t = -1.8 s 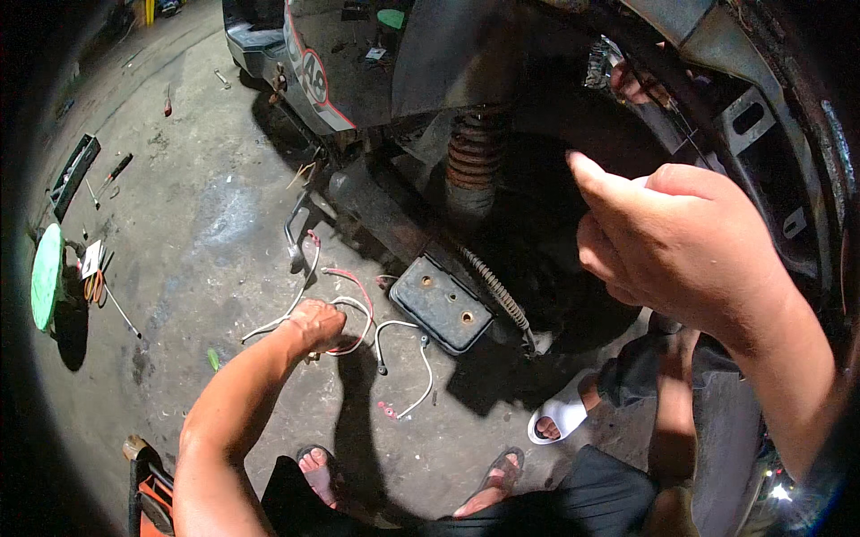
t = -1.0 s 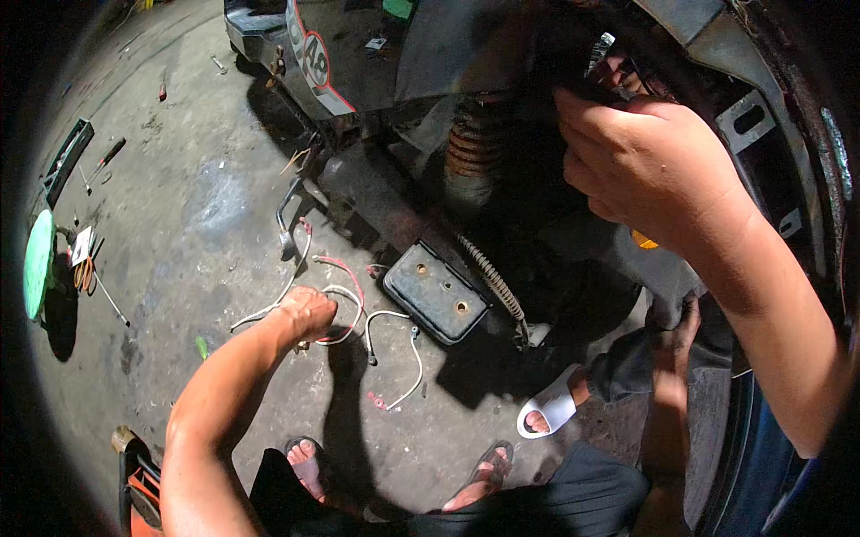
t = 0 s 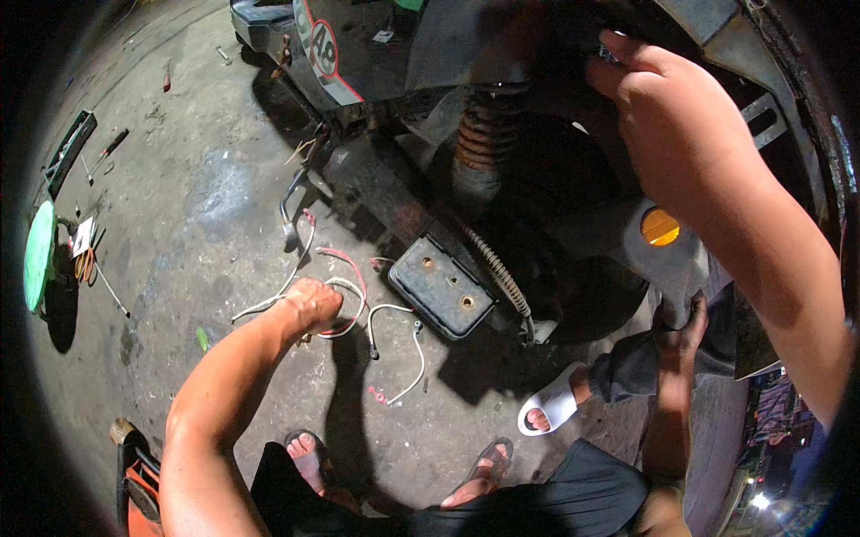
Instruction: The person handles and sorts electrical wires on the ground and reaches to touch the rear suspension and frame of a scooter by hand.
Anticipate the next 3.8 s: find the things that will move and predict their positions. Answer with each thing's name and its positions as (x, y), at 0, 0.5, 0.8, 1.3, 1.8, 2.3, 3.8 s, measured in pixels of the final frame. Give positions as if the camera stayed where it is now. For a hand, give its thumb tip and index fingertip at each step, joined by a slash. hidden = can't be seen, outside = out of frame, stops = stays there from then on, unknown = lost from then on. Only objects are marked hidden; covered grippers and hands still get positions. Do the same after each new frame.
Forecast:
left hand: (325, 314)/(320, 309) (326, 313)/(323, 309) (330, 313)/(327, 309) (340, 318)/(328, 309) (338, 319)/(326, 310) (340, 322)/(326, 309) (381, 156)/(369, 144)
right hand: (640, 132)/(632, 87) (702, 287)/(689, 276) (696, 287)/(685, 272) (699, 284)/(688, 264) (695, 291)/(686, 279) (703, 291)/(689, 280) (703, 293)/(690, 281)

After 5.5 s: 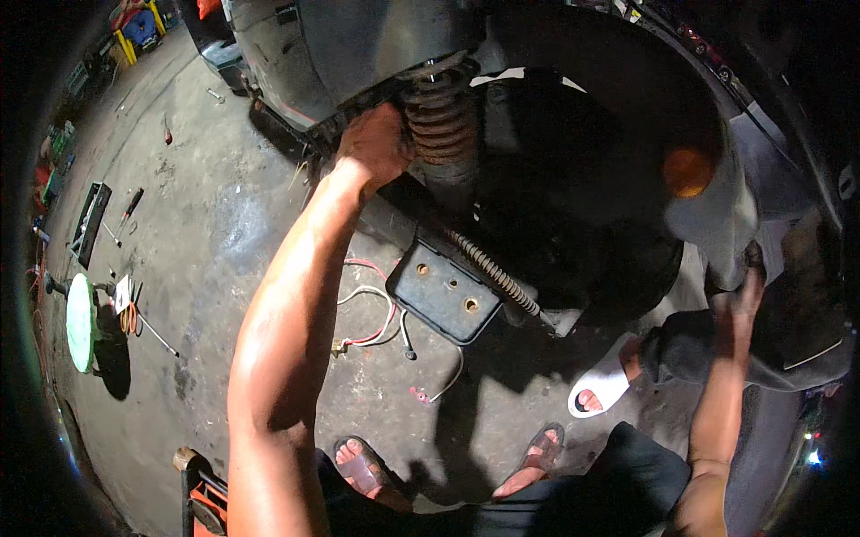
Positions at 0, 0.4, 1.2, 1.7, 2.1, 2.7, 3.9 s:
left hand: (402, 140)/(395, 127) (389, 150)/(388, 140) (277, 296)/(277, 289) (350, 359)/(351, 351) (354, 377)/(355, 369) (362, 375)/(365, 365) (434, 339)/(432, 330)
right hand: (738, 251)/(739, 236) (742, 238)/(728, 223) (721, 260)/(744, 241) (727, 259)/(745, 242) (728, 258)/(745, 237) (730, 262)/(747, 237) (747, 278)/(762, 256)

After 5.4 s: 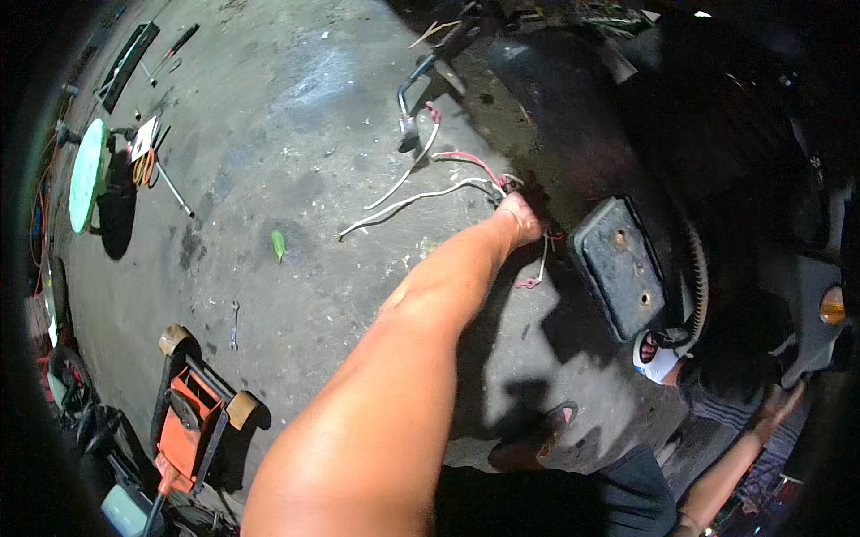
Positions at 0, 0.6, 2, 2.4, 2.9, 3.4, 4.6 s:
bundle of red and white wires: (481, 184) (481, 174) (236, 102) stops
left hand: (538, 225)/(542, 219) (539, 215)/(541, 208) (404, 252)/(418, 233) (408, 255)/(414, 244) (437, 231)/(446, 213) (608, 58)/(598, 41) (576, 56)/(573, 39)
right hand: (780, 383)/(800, 377) (785, 385)/(799, 377) (785, 375)/(793, 368) (790, 360)/(802, 351) (782, 360)/(798, 355) (783, 354)/(799, 346) (813, 362)/(817, 339)

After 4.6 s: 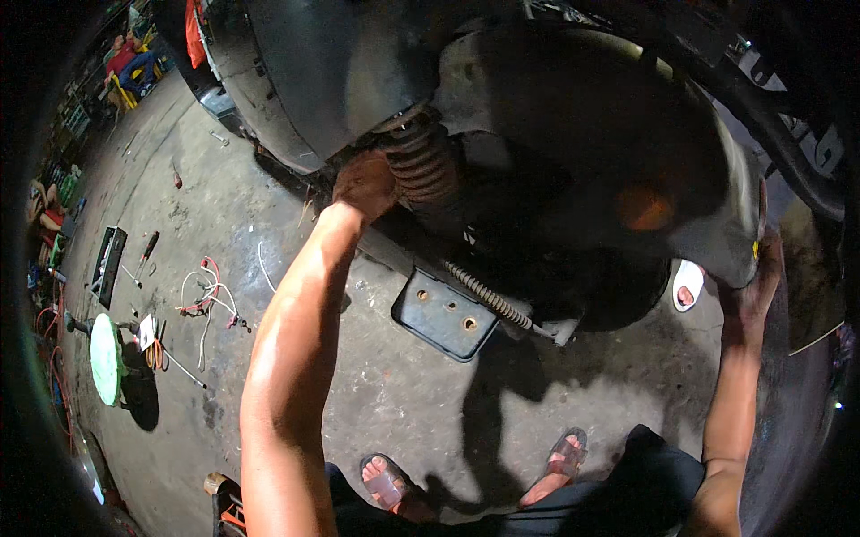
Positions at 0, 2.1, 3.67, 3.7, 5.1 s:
left hand: (396, 173)/(392, 159) (383, 185)/(373, 180) (334, 195)/(331, 195) (335, 194)/(332, 194) (328, 374)/(324, 368)
right hand: (752, 227)/(743, 205) (741, 246)/(746, 229) (727, 247)/(736, 233) (730, 248)/(738, 234) (747, 241)/(741, 228)

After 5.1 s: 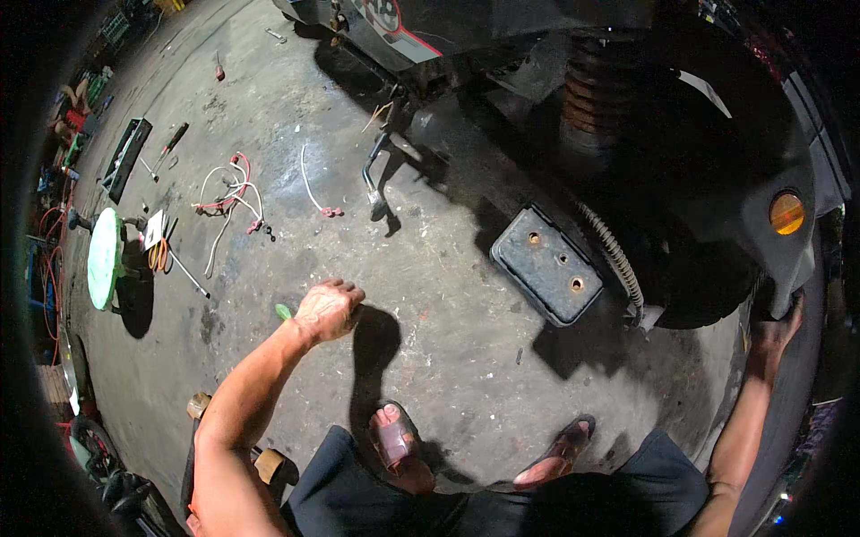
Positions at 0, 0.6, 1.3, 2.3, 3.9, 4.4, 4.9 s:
left hand: (356, 306)/(354, 298) (332, 304)/(327, 296) (338, 306)/(335, 297) (345, 303)/(339, 296) (354, 303)/(349, 298) stops

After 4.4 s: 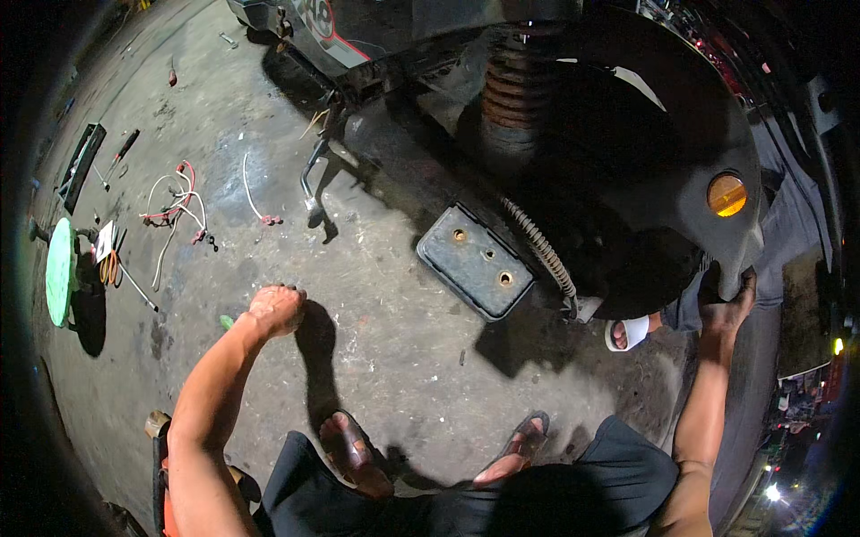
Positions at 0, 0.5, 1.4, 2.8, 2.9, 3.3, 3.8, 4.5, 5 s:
right hand: (745, 266)/(736, 256) (734, 272)/(737, 264) (741, 269)/(733, 261) (736, 268)/(733, 257) (734, 270)/(736, 258) (721, 269)/(733, 257) (720, 270)/(735, 257) (735, 269)/(734, 257) (719, 270)/(734, 258)

